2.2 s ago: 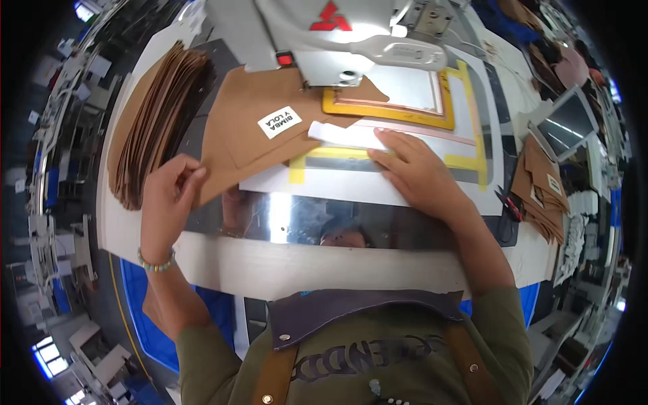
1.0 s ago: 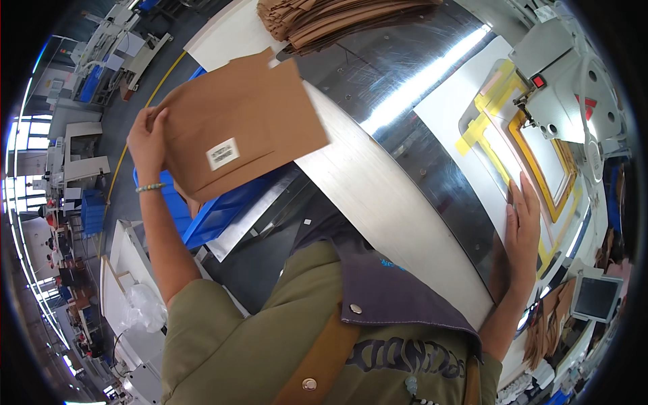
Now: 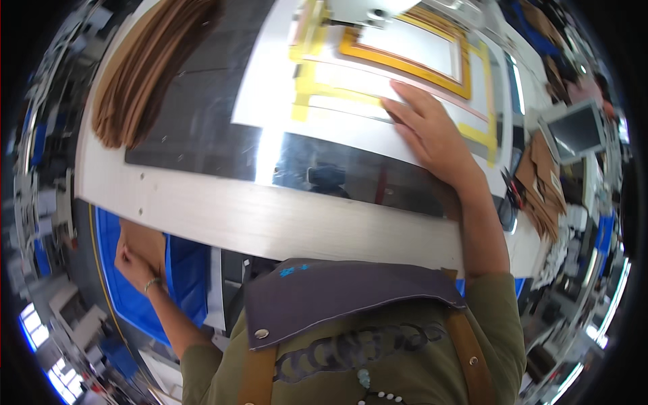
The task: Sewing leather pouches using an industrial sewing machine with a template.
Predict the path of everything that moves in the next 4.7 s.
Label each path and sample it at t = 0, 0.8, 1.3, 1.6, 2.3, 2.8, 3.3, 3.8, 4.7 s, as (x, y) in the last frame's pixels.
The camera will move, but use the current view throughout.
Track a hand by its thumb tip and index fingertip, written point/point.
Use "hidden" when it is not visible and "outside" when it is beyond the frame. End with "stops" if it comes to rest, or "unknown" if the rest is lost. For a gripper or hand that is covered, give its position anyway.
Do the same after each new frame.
thin white strip: hidden hidden (399, 99) (399, 99) (365, 89) (345, 82) (368, 45) (379, 45) (399, 45)
left hand: (127, 246)/(126, 243) (219, 106)/(219, 78) (325, 99)/(329, 72) (341, 98)/(340, 68) (327, 85)/(323, 78) (332, 81)/(338, 76) (332, 89)/(328, 56) (340, 94)/(333, 52) (329, 86)/(333, 48)
right hand: (402, 126)/(388, 102) (436, 115)/(434, 78) (435, 148)/(462, 107) (472, 121)/(485, 93) (420, 116)/(409, 98) (368, 83)/(367, 79) (397, 53)/(388, 51) (390, 33)/(385, 28) (433, 49)/(431, 44)

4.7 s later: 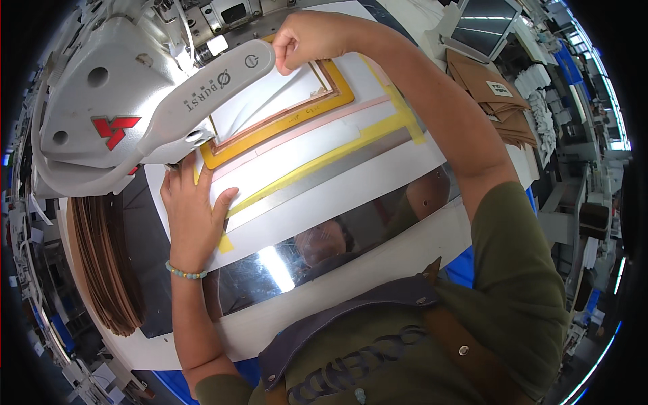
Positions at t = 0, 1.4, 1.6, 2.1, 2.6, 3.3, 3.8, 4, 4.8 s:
thin white strip: (258, 96) (278, 92) hidden hidden hidden hidden hidden hidden hidden
left hand: (230, 190)/(209, 154) (229, 184)/(209, 155) (231, 184)/(209, 157) (233, 186)/(211, 157) (76, 234)/(72, 228) (85, 244)/(83, 236) (88, 253)/(87, 254) (83, 241)/(81, 245) (81, 245)/(76, 241)
right hand: (283, 79)/(279, 74) (311, 65)/(315, 74) (269, 74)/(268, 87) (237, 110)/(226, 113) (339, 76)/(323, 77) (335, 88)/(322, 95) (332, 96)/(319, 101) (330, 96)/(315, 102) (329, 100)/(314, 106)

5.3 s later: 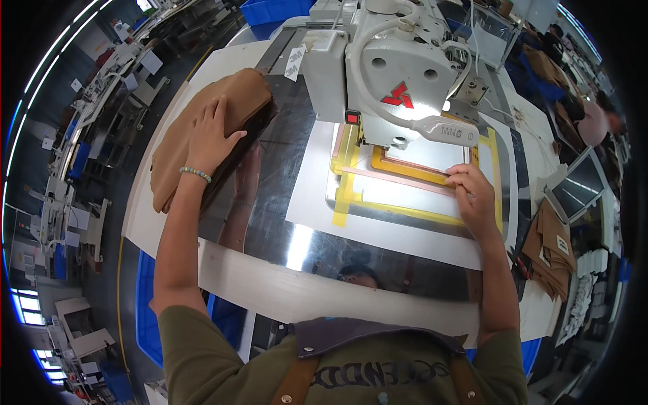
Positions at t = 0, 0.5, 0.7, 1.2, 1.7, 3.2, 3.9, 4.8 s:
brown pouch panel: (208, 116) (206, 115) (208, 109) (190, 99) (266, 118) (350, 149) (432, 153) (428, 155)
left hand: (237, 131)/(222, 97) (233, 116)/(227, 108) (228, 114)/(222, 112) (181, 63)/(180, 63) (302, 154)/(307, 149) (262, 166)/(263, 163) (334, 175)/(346, 152) (327, 164)/(333, 147)

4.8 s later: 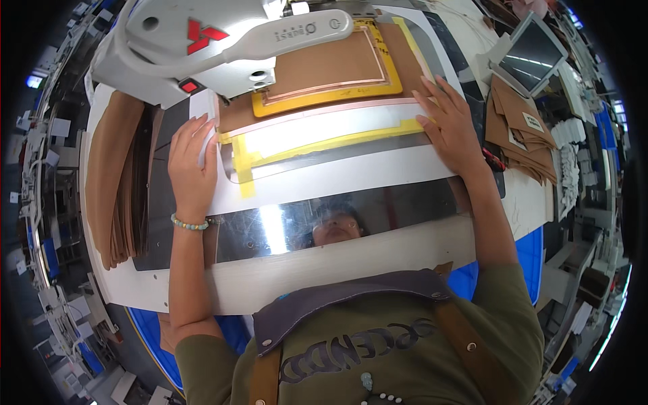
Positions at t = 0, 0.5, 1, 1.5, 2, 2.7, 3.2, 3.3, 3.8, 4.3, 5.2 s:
brown pouch panel: (319, 73) (319, 70) (310, 76) (313, 72) (301, 78) (307, 75) (310, 75) (310, 76) (315, 78) (313, 72) (312, 83)
brown pocket piece with white label: (521, 116) (521, 116) (521, 116) (514, 108) (449, 49) (306, 68) (302, 70) (302, 71) (310, 74) (311, 68) (311, 80)
left hand: (213, 140)/(212, 119) (237, 151)/(235, 125) (217, 151)/(223, 126) (219, 148)/(225, 122) (214, 153)/(214, 128) (226, 98)/(227, 93) (236, 86)/(251, 68) (238, 84)/(251, 68) (234, 92)/(243, 75) (245, 76)/(255, 56) (229, 89)/(230, 82)
right hand: (421, 118)/(418, 93) (418, 117)/(419, 94) (402, 119)/(407, 95) (524, 112)/(526, 110) (449, 44)/(445, 43) (298, 66)/(300, 71) (296, 69)/(295, 70) (296, 70)/(295, 70) (297, 92)/(280, 96) (291, 92)/(267, 100) (293, 83)/(275, 82)

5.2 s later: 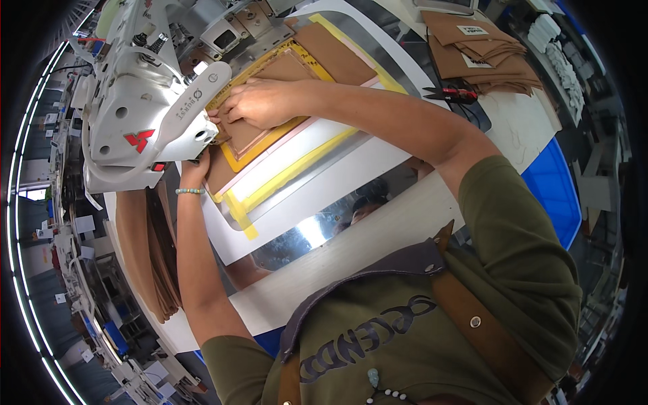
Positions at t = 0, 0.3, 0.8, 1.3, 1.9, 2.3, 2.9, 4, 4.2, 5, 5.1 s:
brown pouch panel: (275, 101) (278, 114) (287, 130) stops
brown pocket piece with white label: (265, 103) (266, 119) (274, 136) (274, 134) (270, 137) (264, 142) (240, 158) (203, 200) (204, 197) (199, 198) (197, 198)
left hand: (205, 143)/(203, 136) (188, 165)/(189, 158) (211, 188)/(217, 180) (254, 175)/(253, 149) (264, 170)/(261, 142) (267, 168)/(257, 142) (267, 167)/(257, 142) (239, 172)/(234, 151) (222, 189)/(218, 168) (252, 214)/(251, 184) (252, 212)/(250, 184)
right hand: (245, 117)/(232, 123) (244, 127)/(229, 136) (257, 140)/(244, 148) (336, 95)/(310, 89) (332, 98)/(308, 88) (326, 100)/(305, 93) (298, 120)/(277, 113) (316, 129)/(300, 120) (297, 149)/(281, 144) (265, 155)/(239, 156) (271, 152)/(245, 155)

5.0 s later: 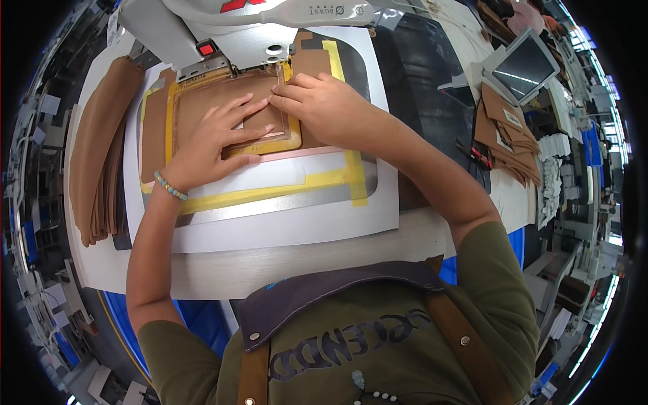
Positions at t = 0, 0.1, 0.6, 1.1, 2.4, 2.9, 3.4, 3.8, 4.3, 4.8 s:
brown pouch panel: (235, 113) (235, 113) (235, 113) (235, 113) (235, 113) (318, 61) (255, 74) (137, 152) (162, 326) (153, 323)
brown pocket piece with white label: (230, 110) (229, 108) (230, 93) (230, 79) (242, 70) (242, 70) (175, 111) (129, 152) (159, 322) hidden
left hand: (254, 162)/(270, 132) (255, 161)/(270, 131) (257, 138)/(268, 110) (257, 110)/(258, 86) (164, 108)/(163, 89) (229, 82)/(220, 77) (169, 93)/(161, 96) (59, 207)/(47, 185) (175, 369)/(164, 366) (161, 303)/(142, 299)
right hand: (300, 113)/(275, 98) (309, 113)/(283, 101) (359, 82)/(347, 69) (358, 83)/(349, 73) (346, 142)/(334, 133) (309, 124)/(310, 110) (323, 120)/(327, 105) (334, 109)/(338, 104) (335, 101)/(336, 96) (337, 100)/(338, 97)

